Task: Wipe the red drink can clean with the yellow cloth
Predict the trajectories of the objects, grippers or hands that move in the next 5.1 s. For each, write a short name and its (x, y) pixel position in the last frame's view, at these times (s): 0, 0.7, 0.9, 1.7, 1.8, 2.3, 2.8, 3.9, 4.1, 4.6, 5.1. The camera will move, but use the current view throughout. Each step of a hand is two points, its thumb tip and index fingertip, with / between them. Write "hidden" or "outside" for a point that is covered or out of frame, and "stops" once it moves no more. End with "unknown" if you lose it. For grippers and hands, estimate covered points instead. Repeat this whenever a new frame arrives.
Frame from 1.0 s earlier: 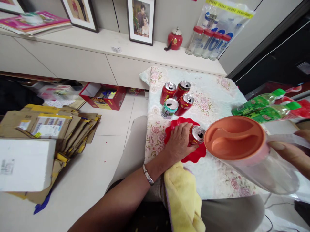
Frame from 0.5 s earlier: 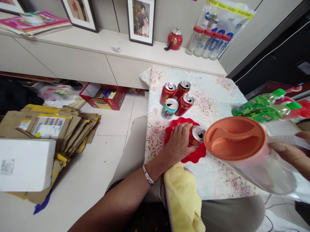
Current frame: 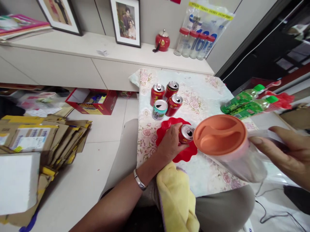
red drink can: (186, 134) (183, 135) (183, 135) (183, 134) (183, 134) (184, 134) (182, 142) (182, 137) (182, 140) (180, 139) (181, 141)
yellow cloth: (176, 197) (176, 197) (176, 197) (176, 197) (176, 197) (165, 186) (214, 191) (195, 181) (199, 175) (187, 175) (181, 173)
clear pitcher with orange lid: (230, 148) (246, 134) (243, 128) (241, 131) stops
left hand: (188, 144)/(183, 124) (184, 143)/(180, 124) (186, 143)/(181, 124) (185, 144)/(181, 124) (185, 144)/(182, 124) (189, 145)/(183, 120) (187, 149)/(184, 129) (184, 144)/(181, 131) (188, 147)/(183, 130) (190, 150)/(182, 129) (184, 150)/(182, 129)
right hand: (256, 145)/(264, 146) (297, 128)/(296, 147) (290, 126)/(282, 142) (278, 141)/(261, 147) (281, 146)/(262, 144) (166, 198)/(166, 177) (233, 191)/(223, 187) (192, 153)/(186, 157) (214, 150)/(208, 150) (194, 145)/(189, 141) (181, 132)/(181, 135)

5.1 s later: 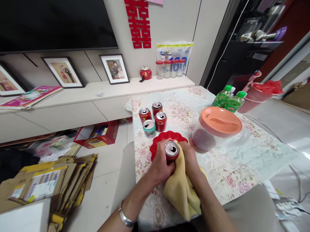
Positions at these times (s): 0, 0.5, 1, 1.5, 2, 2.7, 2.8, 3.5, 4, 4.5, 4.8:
yellow cloth: (181, 186) (180, 187) (176, 190) (174, 191) (173, 190) (175, 193) (175, 193) (174, 195) (175, 192) (175, 193) (176, 190)
left hand: (176, 160)/(170, 141) (178, 159)/(168, 139) (176, 155)/(167, 138) (167, 159)/(165, 137) (174, 158)/(170, 143) (171, 159)/(167, 144) (173, 158)/(166, 144) (168, 162)/(165, 145) (171, 159)/(168, 143) (174, 161)/(169, 142) (181, 161)/(171, 143)
right hand: (172, 144)/(175, 146) (181, 152)/(176, 148) (180, 152)/(176, 141) (176, 154)/(171, 147) (181, 153)/(177, 143) (178, 154)/(172, 149) (179, 154)/(174, 147) (177, 156)/(171, 152) (180, 152)/(175, 143) (180, 153)/(173, 148) (182, 159)/(181, 144)

